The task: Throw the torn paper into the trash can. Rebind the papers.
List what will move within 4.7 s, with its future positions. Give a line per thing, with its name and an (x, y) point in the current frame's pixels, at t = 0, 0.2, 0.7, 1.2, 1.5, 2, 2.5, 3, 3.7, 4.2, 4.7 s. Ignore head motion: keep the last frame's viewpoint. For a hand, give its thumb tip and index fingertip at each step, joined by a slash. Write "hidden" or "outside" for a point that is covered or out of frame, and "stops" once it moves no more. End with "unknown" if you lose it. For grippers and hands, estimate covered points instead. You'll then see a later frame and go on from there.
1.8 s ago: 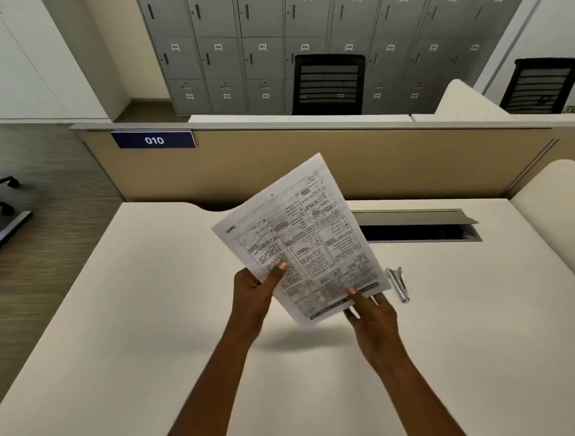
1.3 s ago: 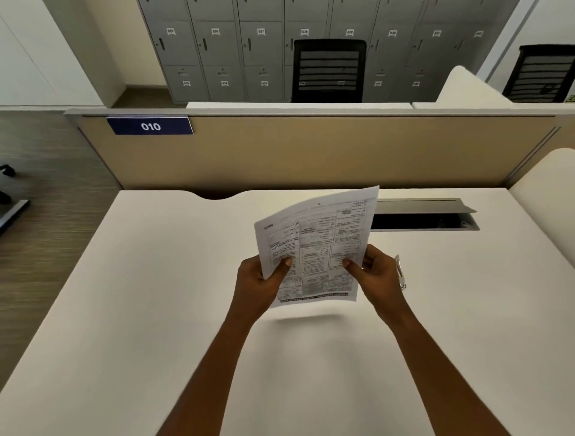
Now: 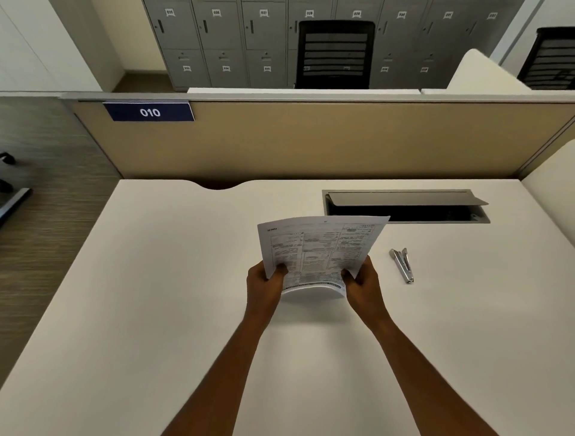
stack of printed papers: (316, 254) (316, 252) (313, 233) (303, 247) (327, 259) (324, 255) (327, 239) (316, 252) (319, 260) (320, 251) (318, 255)
left hand: (284, 267)/(289, 256) (284, 272)/(290, 259) (286, 262)/(292, 250) (238, 229)/(172, 216) (345, 245)/(333, 203) (317, 238)/(323, 233) (294, 233)/(299, 226) (284, 253)/(284, 241) (284, 267)/(293, 260) (280, 259)/(293, 251) (286, 268)/(294, 253)
right hand: (344, 273)/(346, 252) (343, 275)/(345, 256) (345, 266)/(344, 257) (359, 233)/(355, 228) (341, 254)/(340, 234) (377, 224)/(389, 181) (365, 248)/(364, 229) (357, 246)/(354, 236) (352, 263)/(347, 247) (353, 260)/(348, 244) (346, 268)/(345, 252)

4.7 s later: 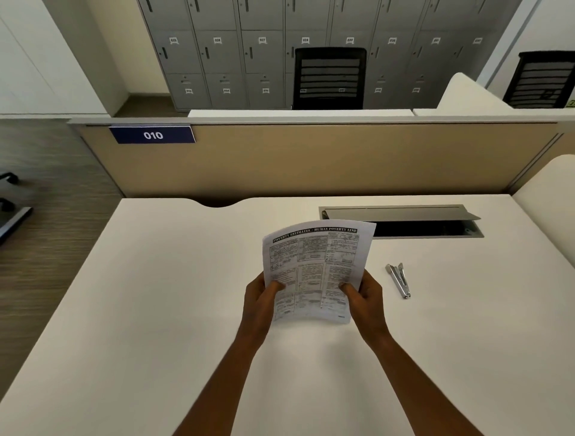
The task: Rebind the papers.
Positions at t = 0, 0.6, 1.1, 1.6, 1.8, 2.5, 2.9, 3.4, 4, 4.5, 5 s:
stack of printed papers: (314, 271) (314, 273) (315, 268) (311, 263) (311, 269) (311, 269) (316, 267) (313, 266) (315, 265) (310, 260) (304, 256)
small silver stapler: (399, 280) (399, 280) (399, 280) (399, 280) (399, 280) (399, 280) (399, 280) (399, 280) (399, 280) (399, 280) (395, 269)
left hand: (282, 284)/(290, 269) (265, 220)/(282, 225) (269, 223)/(276, 215) (267, 238)/(273, 222) (268, 243)/(274, 229) (273, 267)/(289, 257) (275, 275)/(289, 259) (277, 277)/(293, 264) (286, 268)/(288, 258) (282, 261)/(286, 252) (283, 258)/(288, 248)
right hand: (342, 284)/(340, 267) (344, 278)/(344, 266) (345, 278)/(344, 265) (340, 275)/(340, 262) (339, 278)/(340, 264) (340, 276)/(341, 262) (341, 278)/(341, 263) (340, 277)/(337, 261) (344, 286)/(341, 267) (388, 274)/(407, 268) (390, 273)/(400, 281)

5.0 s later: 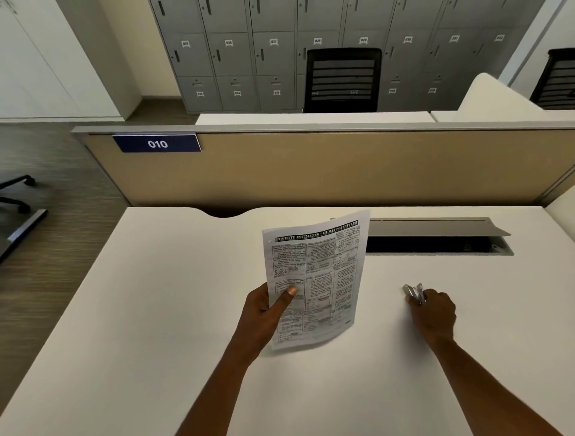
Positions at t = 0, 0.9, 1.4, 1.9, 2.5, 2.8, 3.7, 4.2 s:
stack of printed papers: (315, 281) (313, 285) (316, 285) (319, 290) (321, 297) (319, 305) (317, 298) (321, 295)
small silver stapler: (416, 295) (396, 285) (392, 305) (383, 318) (385, 330) (387, 332) (382, 326) (382, 319)
left hand: (292, 284)/(297, 272) (286, 287)/(292, 276) (282, 285)/(288, 275) (287, 296)/(294, 286) (289, 297)/(292, 285) (276, 266)/(286, 258) (289, 282)/(292, 273) (288, 276)/(295, 278)
right hand: (409, 295)/(420, 304) (366, 275)/(365, 268) (357, 291)/(373, 287) (356, 304)/(360, 301) (360, 307)/(364, 306) (361, 307)/(366, 310) (358, 303)/(364, 309) (357, 303)/(363, 306)

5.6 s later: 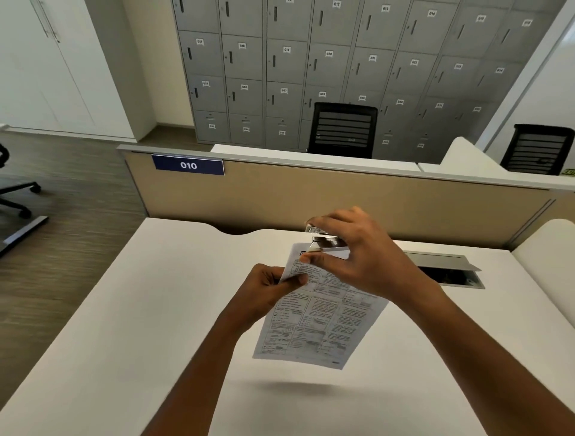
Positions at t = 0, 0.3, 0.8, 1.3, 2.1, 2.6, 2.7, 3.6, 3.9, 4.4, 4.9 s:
stack of printed papers: (319, 307) (316, 311) (322, 318) (323, 323) (325, 326) (325, 315) (325, 312) (323, 295) (324, 296) (326, 299) (323, 295)
small silver stapler: (325, 238) (318, 252) (310, 260) (309, 264) (339, 239) (360, 222) (372, 230) (393, 320) (392, 332) (393, 332) hidden
left hand: (303, 273)/(311, 279) (302, 276)/(309, 283) (309, 280)/(314, 291) (310, 287)/(315, 288) (315, 288)/(318, 292) (310, 284)/(316, 282) (307, 282)/(314, 280) (296, 270)/(302, 268) (299, 270)/(305, 269) (302, 273)/(308, 272) (297, 269)/(303, 265)
right hand: (305, 255)/(307, 219) (298, 268)/(296, 235) (299, 278)/(294, 249) (309, 278)/(303, 253) (313, 275)/(307, 248) (352, 231)/(348, 220) (368, 233)/(363, 229) (383, 317)/(390, 325) (384, 329)/(390, 336) (379, 333)/(397, 330) (362, 294)/(359, 284)

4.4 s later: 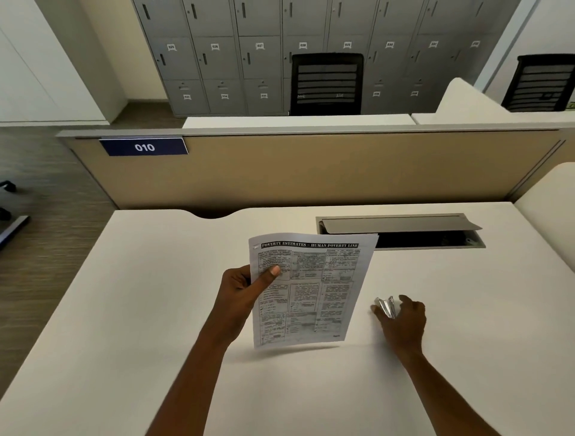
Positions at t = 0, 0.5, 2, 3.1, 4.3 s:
stack of printed papers: (307, 289) (304, 285) (323, 310) stops
small silver stapler: (388, 307) hidden (391, 315) (391, 315) (386, 295)
left hand: (275, 265)/(284, 262) (269, 261)/(278, 254) (299, 322)/(295, 314) (302, 332)/(288, 311) (301, 331)/(285, 299)
right hand: (374, 309)/(393, 304) (347, 279)/(344, 267) (361, 322)/(360, 313) (359, 317)/(363, 304) (387, 304)/(394, 309)

